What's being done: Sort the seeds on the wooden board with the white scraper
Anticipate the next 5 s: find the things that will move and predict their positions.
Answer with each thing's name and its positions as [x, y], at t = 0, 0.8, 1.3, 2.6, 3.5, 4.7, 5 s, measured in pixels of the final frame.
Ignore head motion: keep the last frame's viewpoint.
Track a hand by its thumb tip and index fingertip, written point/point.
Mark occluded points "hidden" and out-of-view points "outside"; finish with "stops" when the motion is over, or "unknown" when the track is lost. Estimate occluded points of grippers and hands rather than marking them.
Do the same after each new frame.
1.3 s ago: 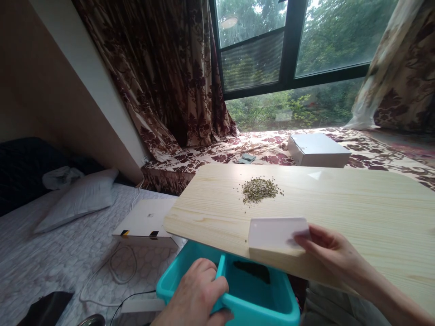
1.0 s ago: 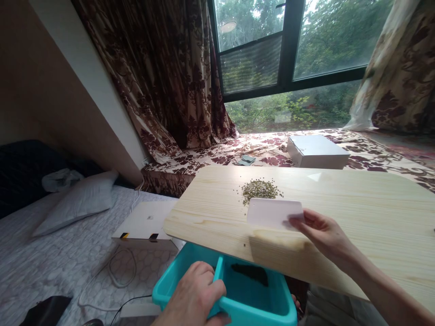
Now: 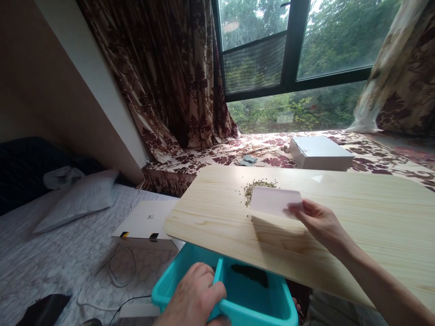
white plastic scraper: [275, 202] [275, 250] [283, 200] [272, 205] [275, 226] [291, 210] [294, 213]
teal two-compartment bin: [222, 289] [224, 292] [270, 307] [266, 306] [255, 302] [226, 294] [226, 295]
left hand: [227, 324]/[218, 298] [224, 325]/[219, 304] [260, 313]/outside [265, 318]/outside [259, 325]/[244, 320] outside/[222, 309] [221, 322]/[222, 308]
right hand: [287, 205]/[286, 206] [293, 241]/[286, 241] [294, 204]/[293, 203] [285, 210]/[282, 209] [291, 233]/[285, 231] [305, 215]/[302, 215] [309, 219]/[305, 217]

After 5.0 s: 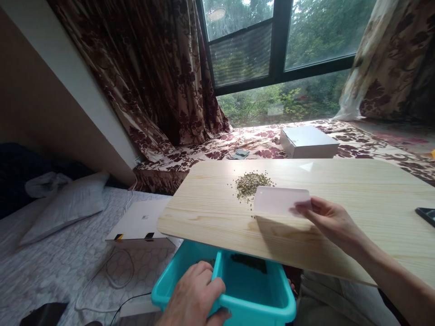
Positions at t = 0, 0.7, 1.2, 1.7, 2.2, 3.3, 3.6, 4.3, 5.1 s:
white plastic scraper: [281, 201] [268, 209] [270, 209] [277, 198] [274, 200] [263, 199] [265, 205] [288, 210] [277, 192]
teal two-compartment bin: [221, 284] [219, 284] [216, 284] [220, 284] [220, 284] [218, 283] [216, 283] [228, 289] [229, 286]
left hand: [217, 309]/[217, 297] [215, 308]/[215, 298] [213, 308]/[213, 298] [216, 308]/[217, 297] [216, 308]/[216, 298] [216, 307]/[215, 297] [213, 308]/[213, 298] [233, 323]/[223, 304] [236, 310]/[224, 301]
right hand: [294, 206]/[292, 204] [282, 211]/[277, 210] [284, 211]/[280, 208] [288, 201]/[287, 200] [286, 202]/[284, 202] [275, 202]/[273, 203] [278, 207]/[273, 205] [304, 218]/[298, 213] [287, 195]/[286, 194]

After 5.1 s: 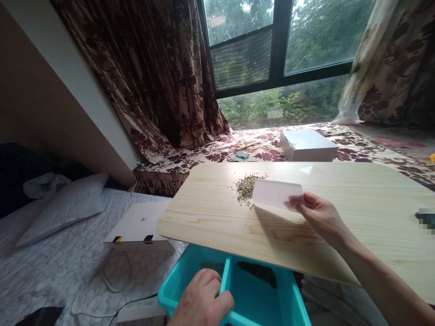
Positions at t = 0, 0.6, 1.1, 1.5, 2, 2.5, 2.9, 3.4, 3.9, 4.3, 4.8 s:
white plastic scraper: [277, 195] [275, 198] [276, 199] [272, 210] [268, 222] [277, 248] [290, 227] [286, 212] [296, 203] [279, 202] [276, 200]
teal two-compartment bin: [229, 290] [231, 291] [246, 295] [225, 293] [212, 288] [210, 299] [219, 302] [226, 281] [229, 281] stops
left hand: [236, 315]/[224, 306] [237, 322]/[224, 305] [242, 299]/[238, 316] [225, 313]/[218, 312] [208, 320]/[207, 308] [213, 323]/[212, 316] outside/[217, 320] [227, 301]/[222, 306] [228, 296]/[224, 295] [236, 314]/[228, 301] [231, 292]/[228, 295]
right hand: [288, 198]/[287, 197] [286, 201]/[285, 201] [288, 203]/[285, 203] [285, 210]/[280, 208] [282, 224]/[275, 221] [296, 255]/[286, 246] [309, 239]/[299, 228] [299, 218]/[295, 217] [309, 214]/[307, 211] [293, 209]/[290, 208] [287, 204]/[286, 205]

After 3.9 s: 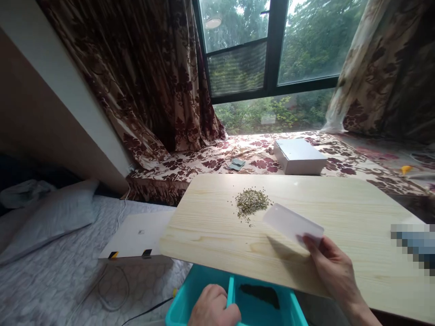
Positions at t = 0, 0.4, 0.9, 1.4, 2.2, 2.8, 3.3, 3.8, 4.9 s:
white plastic scraper: [293, 225] [278, 223] [275, 220] [273, 221] [268, 221] [273, 234] [271, 228] [262, 236] [263, 214]
teal two-compartment bin: [232, 302] [236, 307] [235, 304] [234, 305] [229, 304] [229, 306] [228, 306] [226, 306] [224, 307]
left hand: [232, 317]/[228, 316] outside/[232, 322] [234, 313]/[232, 316] [230, 311]/[230, 319] [230, 321]/[225, 321] outside/[227, 320] outside/[223, 320] outside/[222, 320] outside/[222, 323]
right hand: [305, 238]/[303, 233] [291, 232]/[287, 229] [285, 226]/[284, 225] [282, 225]/[279, 224] [278, 224]/[275, 223] [286, 238]/[281, 237] [283, 230]/[278, 228] [275, 237]/[269, 235] [273, 217]/[270, 216]

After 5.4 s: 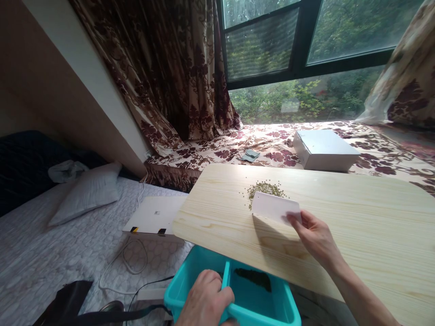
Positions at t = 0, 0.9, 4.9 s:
white plastic scraper: [276, 208] [289, 249] [316, 231]
teal two-compartment bin: [229, 289] [243, 301] hidden
left hand: [233, 325]/[225, 303] outside/[239, 314] unknown
right hand: [286, 213]/[283, 212] [311, 255]/[296, 248] outside

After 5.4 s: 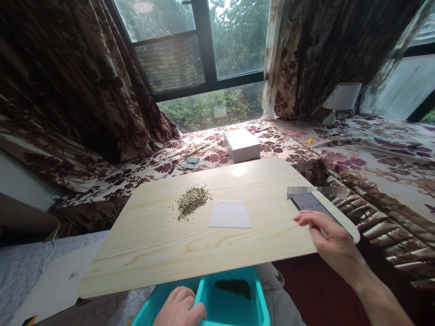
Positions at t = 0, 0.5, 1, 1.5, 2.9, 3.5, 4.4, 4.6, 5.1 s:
white plastic scraper: [230, 215] [227, 213] [227, 212] [237, 214] [202, 215] [194, 235] [182, 276] [184, 262] [200, 217]
teal two-compartment bin: hidden [194, 306] [188, 307] [188, 308] [211, 300] [211, 300] [202, 310] [201, 308] [206, 301]
right hand: [310, 224]/[300, 224] [235, 221]/[236, 202] [231, 220]/[229, 197] [232, 217]/[238, 202] [209, 214]/[203, 213] [201, 231]/[195, 232] [192, 268]/[182, 273] [193, 261]/[183, 264] [205, 216]/[201, 214]

